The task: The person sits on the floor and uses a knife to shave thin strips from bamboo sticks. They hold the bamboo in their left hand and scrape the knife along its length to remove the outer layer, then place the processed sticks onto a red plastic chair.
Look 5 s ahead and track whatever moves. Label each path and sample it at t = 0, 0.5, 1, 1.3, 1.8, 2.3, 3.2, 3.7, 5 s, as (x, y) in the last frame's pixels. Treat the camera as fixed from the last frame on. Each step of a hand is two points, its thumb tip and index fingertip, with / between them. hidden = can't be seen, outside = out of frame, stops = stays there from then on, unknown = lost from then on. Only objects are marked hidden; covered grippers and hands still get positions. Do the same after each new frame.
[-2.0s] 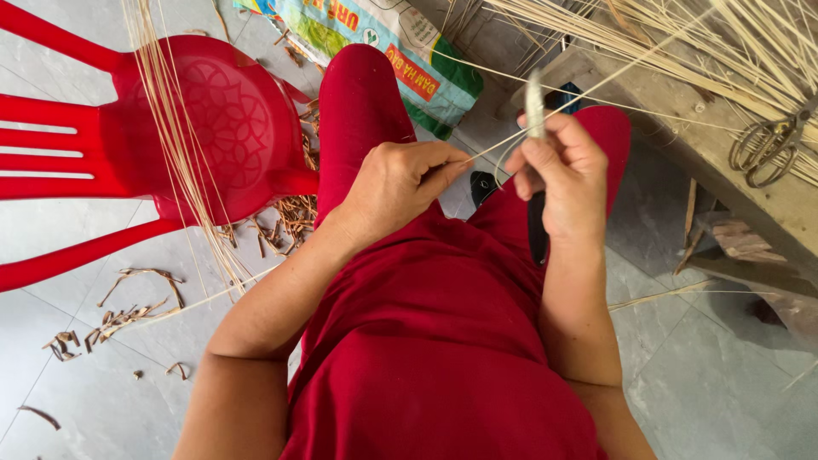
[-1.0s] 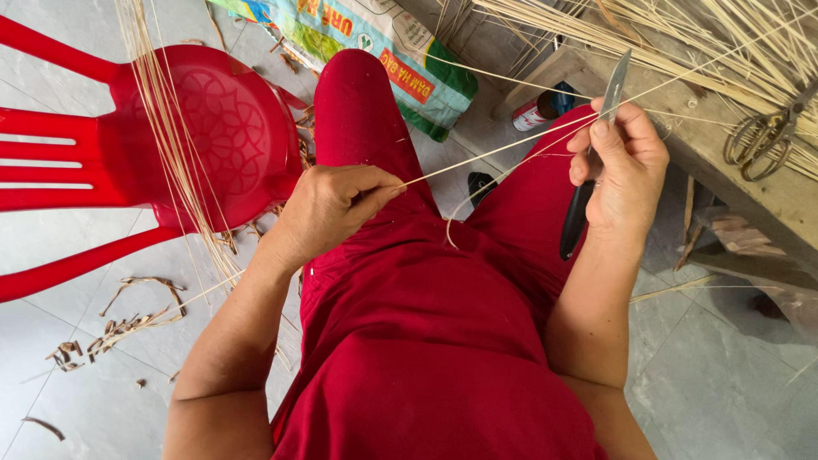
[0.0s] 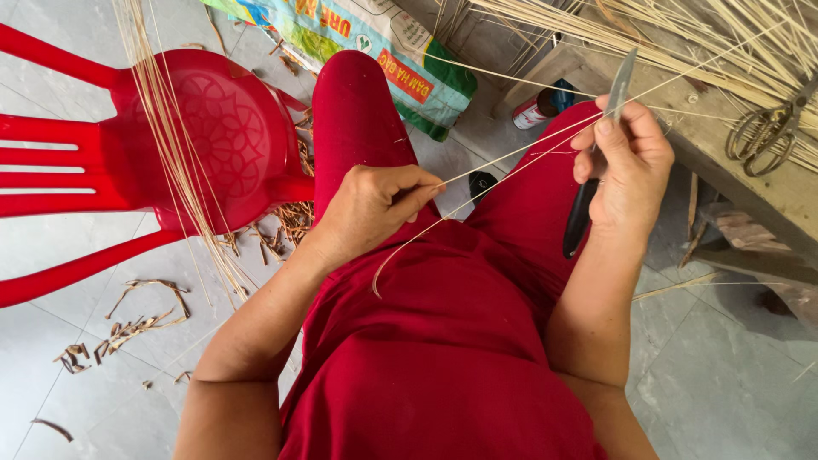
black-handled knife: (598, 156) (633, 155) (662, 165) (668, 169) (675, 172) (683, 184) (678, 188) (472, 183) (434, 212)
thin bamboo strip: (454, 179) (425, 188) (417, 191) (409, 194) (405, 198) (394, 174) (390, 134) (432, 168) (338, 131)
curled bamboo shaving: (467, 202) (475, 190) (492, 179) (491, 177) (507, 172) (517, 149) (542, 111) (459, 128) (445, 156)
left hand: (436, 191)/(439, 187) (415, 196)/(418, 192) (400, 200)/(403, 193) (397, 202)/(400, 195) (397, 204)/(401, 200) (385, 183)/(391, 180) (389, 139)/(393, 142) (427, 180)/(432, 176) (333, 142)/(345, 140)
right hand: (603, 120)/(602, 105) (646, 119)/(649, 105) (680, 124)/(685, 113) (687, 127)/(694, 116) (700, 132)/(704, 121) (719, 145)/(733, 127) (707, 150)/(710, 135) (460, 167)/(442, 134) (412, 195)/(399, 179)

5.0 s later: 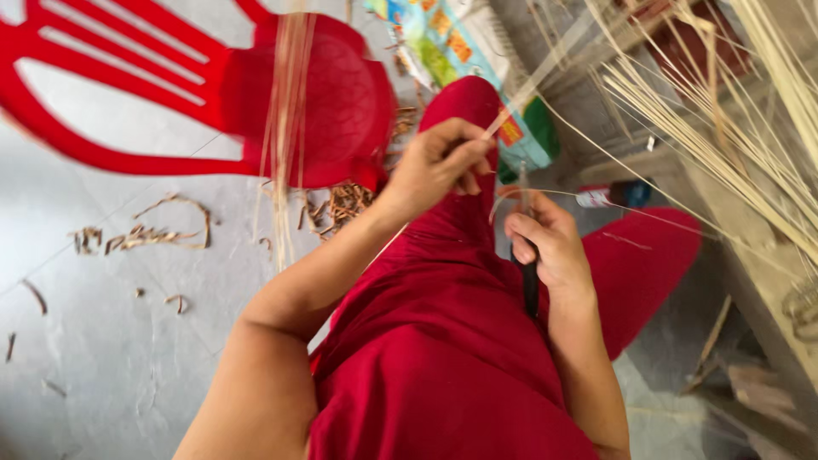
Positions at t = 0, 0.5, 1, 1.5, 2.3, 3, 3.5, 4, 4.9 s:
black-handled knife: (528, 240) (543, 245) (545, 238) (540, 238) (544, 240) (549, 242) (543, 236) (563, 218) (617, 225)
thin bamboo strip: (486, 134) (327, 74) (296, 93) (298, 98) (295, 72) hidden hidden hidden hidden
thin bamboo strip: (665, 198) (665, 198) (665, 198) (665, 198) (665, 198) (665, 198) (665, 198) (665, 198) (648, 197)
curled bamboo shaving: (562, 194) (540, 184) (557, 178) (561, 178) (557, 183) (560, 199) (514, 138) hidden hidden
left hand: (479, 141)/(486, 144) (336, 69)/(341, 60) (296, 91)/(293, 91) (294, 99)/(295, 99) (317, 92)/(310, 71) (552, 200)/(551, 183) (487, 88)/(512, 99) (524, 146)/(524, 154) (625, 171)/(634, 163)
right hand: (516, 217)/(507, 197) (549, 209)/(536, 199) (548, 203)/(537, 196) (543, 201)/(533, 194) (550, 201)/(541, 187) (564, 205)/(558, 184) (552, 197)/(542, 186) (577, 189)/(565, 177) (676, 206)/(648, 192)

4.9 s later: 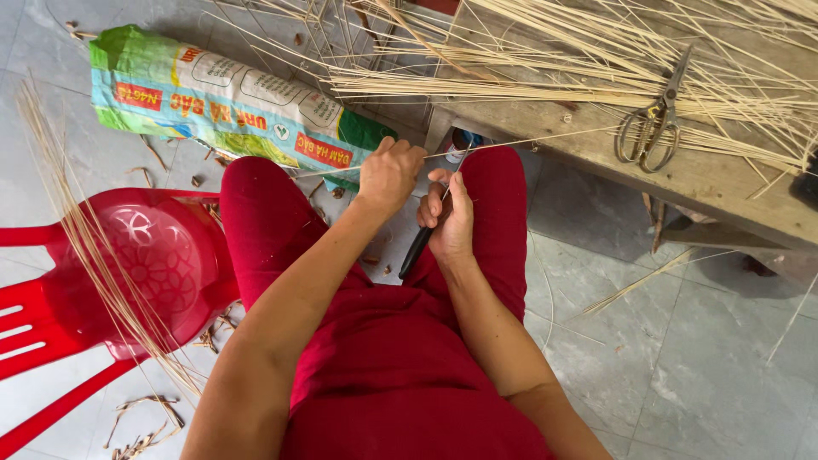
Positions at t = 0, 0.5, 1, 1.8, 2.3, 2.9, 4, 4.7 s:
black-handled knife: (432, 220) (430, 228) (427, 224) (372, 267) (415, 240) (454, 232) (556, 105) (556, 105)
metal scissors: (657, 118) (657, 118) (657, 118) (657, 118) (657, 118) (657, 118) (655, 120) (561, 175)
thin bamboo strip: (479, 148) (427, 118) (209, 133) (281, 137) (347, 132) (389, 191) (365, 145) (378, 160)
left hand: (420, 162)/(421, 152) (320, 144)/(322, 136) (198, 135)/(209, 120) (249, 146)/(259, 131) (316, 175)/(335, 182) (370, 207)/(377, 201) (340, 200)/(343, 186) (351, 190)/(353, 177)
right hand: (461, 174)/(434, 177) (454, 178)/(434, 179) (452, 182)/(424, 181) (374, 250)/(366, 195) (416, 212)/(419, 166) (455, 208)/(451, 169) (636, 146)/(663, 130) (538, 208)/(551, 157)

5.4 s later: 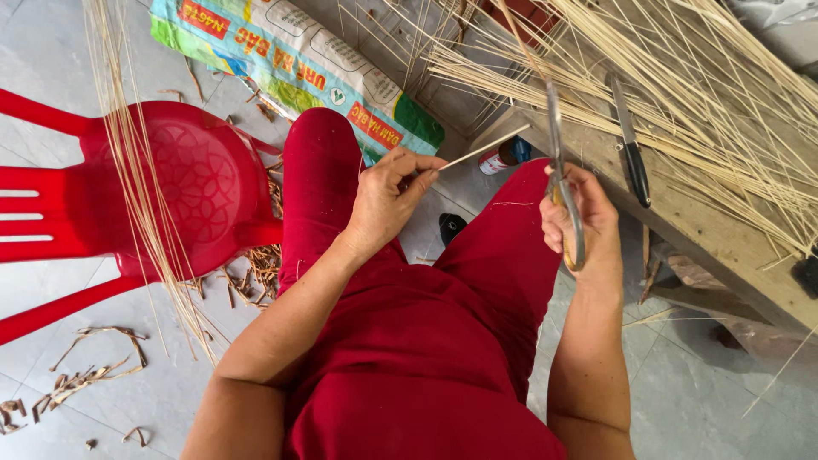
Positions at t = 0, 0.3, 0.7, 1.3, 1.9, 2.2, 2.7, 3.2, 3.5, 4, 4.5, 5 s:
black-handled knife: (628, 138) (628, 138) (628, 138) (628, 138) (628, 138) (628, 138) (637, 153) (531, 203) (455, 246) (472, 243) (449, 259) (464, 255)
metal scissors: (561, 185) (573, 165) (754, 236) (784, 221) (727, 201) (724, 211) stops
thin bamboo strip: (441, 167) (496, 200) (571, 170) (373, 95) (385, 115) (392, 115) (408, 99) (449, 112) (500, 123) (553, 166) (558, 182) (556, 184)
left hand: (433, 173)/(440, 161) (490, 206)/(491, 195) (415, 149)/(417, 147) (349, 109)/(352, 118) (369, 149)/(377, 146) (376, 155)/(383, 148) (388, 167)/(394, 146) (413, 183)/(420, 167) (431, 194)/(439, 186) (429, 210)/(433, 205) (433, 220)/(436, 214) (429, 223)/(434, 217)
right hand: (544, 206)/(552, 171) (533, 189)/(564, 150) (809, 225)/(794, 220) (811, 213)/(808, 210) (709, 210)/(736, 201) (656, 172)/(673, 158) (634, 171)/(650, 161) (548, 202)/(550, 176) (478, 232)/(477, 182) (500, 224)/(495, 179) (475, 232)/(464, 192) (489, 231)/(476, 196)

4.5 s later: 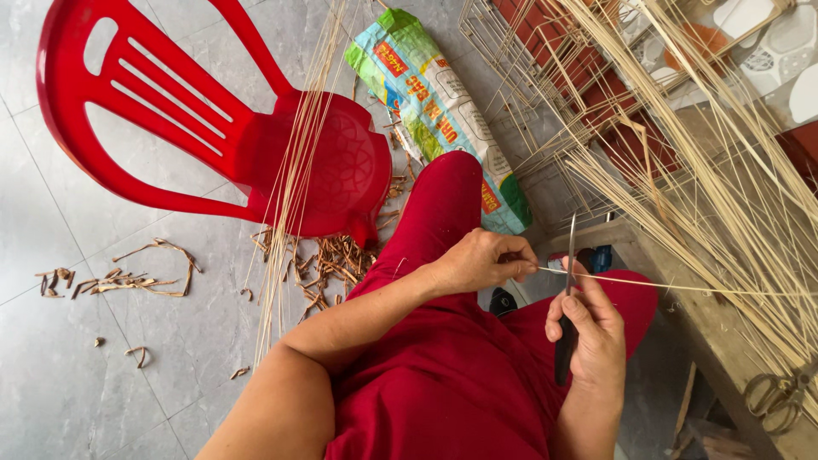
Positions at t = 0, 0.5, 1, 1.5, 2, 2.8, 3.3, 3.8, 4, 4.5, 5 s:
black-handled knife: (566, 302) (577, 305) (566, 302) (557, 296) (560, 298) (575, 296) (582, 278) (622, 287) (582, 281) (589, 278) (610, 283)
thin bamboo strip: (665, 285) (668, 285) (668, 280) (671, 273) (659, 278) (665, 270) (663, 261) (643, 264) (631, 260) (631, 256) (618, 258)
left hand: (530, 270)/(533, 266) (532, 270)/(536, 267) (533, 268)/(532, 266) (541, 274)/(539, 271) (537, 271)/(534, 267) (528, 263)/(525, 260) (531, 259)/(537, 251) (505, 246)/(508, 245) (538, 261)/(541, 257) (531, 259)/(535, 250) (522, 251)/(521, 246)
right hand: (567, 296)/(568, 259) (579, 300)/(574, 266) (566, 295)/(564, 263) (556, 298)/(553, 267) (559, 299)/(556, 265) (577, 293)/(575, 261) (577, 283)/(578, 250) (621, 288)/(623, 256) (576, 285)/(576, 253) (585, 281)/(585, 249) (608, 282)/(608, 253)

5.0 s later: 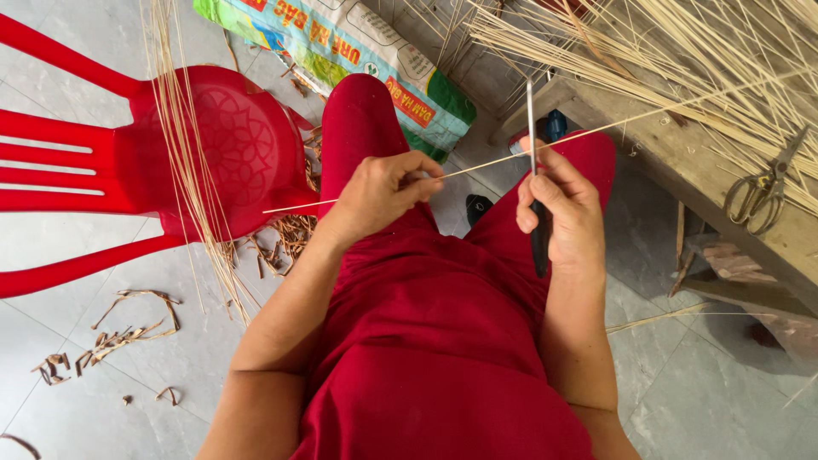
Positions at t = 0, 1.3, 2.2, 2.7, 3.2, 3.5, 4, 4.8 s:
black-handled knife: (536, 179) (557, 175) (595, 173) (620, 176) (623, 187) (530, 180) (561, 173) (631, 171)
thin bamboo strip: (537, 148) (480, 159) (447, 164) (428, 165) (429, 156) (437, 168) (437, 170) (422, 176)
left hand: (438, 183)/(437, 176) (436, 175)/(434, 169) (418, 173)/(415, 175) (407, 171)/(404, 171) (411, 164)/(407, 170) (425, 173)/(422, 180) (417, 177)/(416, 184) (407, 180)/(408, 188)
right hand: (536, 178)/(528, 145) (561, 169)/(555, 134) (602, 166)/(597, 132) (631, 166)/(630, 133) (639, 173)/(645, 133) (528, 182)/(524, 139) (561, 171)/(558, 135) (638, 167)/(641, 133)

